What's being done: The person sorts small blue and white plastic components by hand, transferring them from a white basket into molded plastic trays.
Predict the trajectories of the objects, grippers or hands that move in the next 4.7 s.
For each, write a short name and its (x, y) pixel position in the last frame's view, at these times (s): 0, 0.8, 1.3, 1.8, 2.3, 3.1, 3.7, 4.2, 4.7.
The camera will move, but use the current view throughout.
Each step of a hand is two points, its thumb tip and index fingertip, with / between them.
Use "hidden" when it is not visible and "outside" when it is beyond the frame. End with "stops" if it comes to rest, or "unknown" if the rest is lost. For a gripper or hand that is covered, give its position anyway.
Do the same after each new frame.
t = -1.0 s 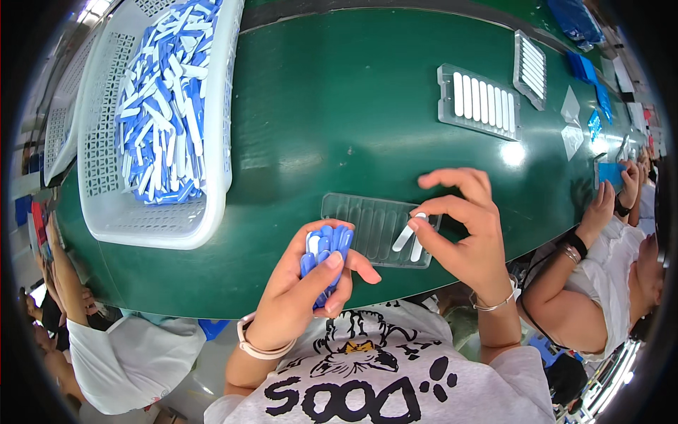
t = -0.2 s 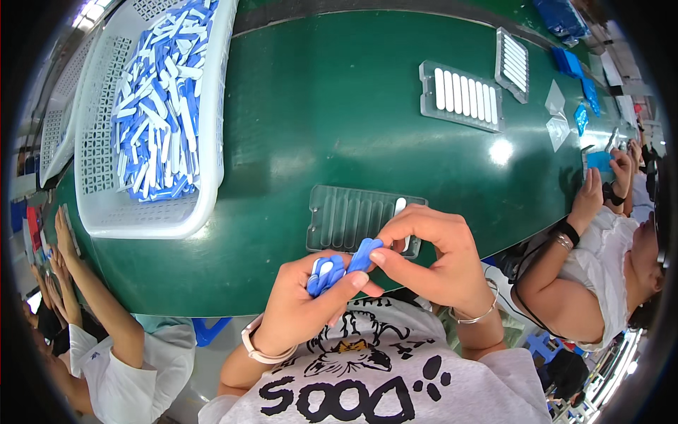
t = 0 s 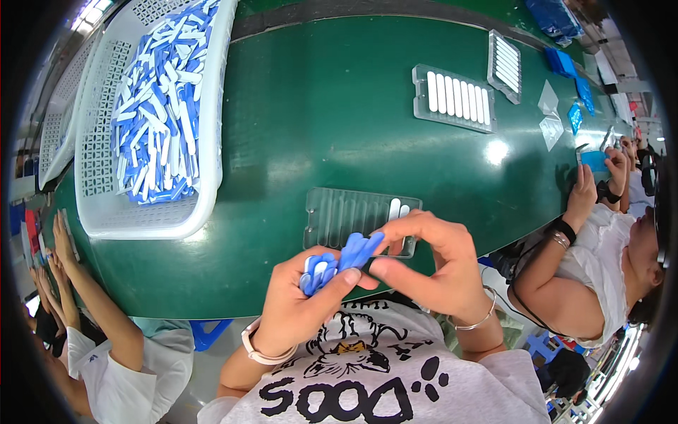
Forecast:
bunch of blue and white plastic sticks: (321, 272) (312, 270) (282, 263) (286, 257) (261, 253) (288, 270) (298, 276) (279, 274) (283, 267)
blue and white plastic stick: (368, 249) (377, 281) (380, 226) stops
blue and white plastic stick: hidden hidden (339, 253) (343, 247) (330, 248) (380, 221) (373, 222) stops
blue and white plastic stick: hidden hidden hidden hidden hidden (327, 248) (351, 279) (368, 219) (365, 222)
blue and white plastic stick: hidden hidden hidden hidden hidden hidden (326, 263) (319, 252) (350, 233)
left hand: (353, 269)/(355, 272) (339, 276)/(345, 283) (309, 257)/(314, 265) (311, 254)/(316, 258) (279, 250)/(286, 243) (316, 266)/(306, 272) (328, 284)/(332, 290) (310, 271)/(316, 275) (313, 267)/(322, 265)
right hand: (374, 269)/(382, 254) (399, 272)/(410, 262) (391, 212)/(397, 209) (395, 223)/(397, 202) (353, 251)/(360, 246) (387, 210)/(394, 199) (350, 284)/(343, 267) (366, 215)/(376, 199) (359, 233)/(360, 222)

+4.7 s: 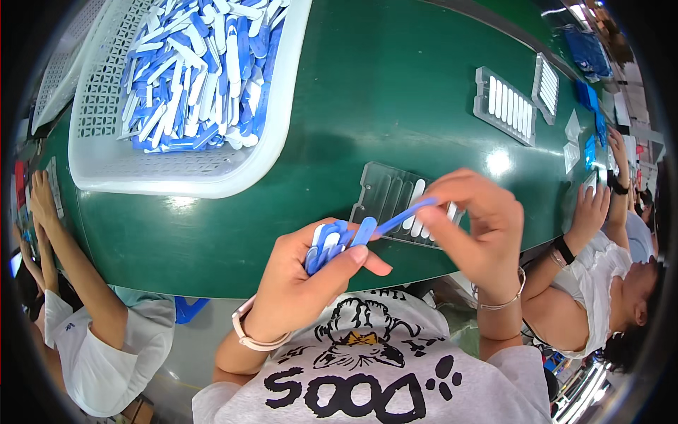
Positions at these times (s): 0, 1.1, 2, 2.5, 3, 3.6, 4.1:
bunch of blue and white plastic sticks: (327, 245) (319, 252) (326, 256) (304, 255) (314, 276) (371, 245) (360, 243)
blue and white plastic stick: (406, 215) (395, 216) (399, 204) (399, 204) (399, 204) (399, 204) (389, 196)
blue and white plastic stick: (362, 234) (361, 239) (379, 248) (388, 208) (387, 204) (387, 204) (377, 190)
blue and white plastic stick: hidden hidden (363, 251) (350, 243) (371, 280) (380, 196) (370, 190)
left hand: (367, 248)/(372, 247) (358, 253)/(361, 257) (364, 261)/(370, 265) (345, 257)/(339, 266) (355, 289)/(336, 302) (359, 246)/(374, 209) (335, 241)/(367, 206)
right hand: (420, 217)/(426, 206) (390, 259)/(404, 214) (389, 252)/(392, 238) (381, 260)/(390, 247) (406, 277)/(400, 263) (391, 188)/(410, 144) (385, 189)/(393, 162)

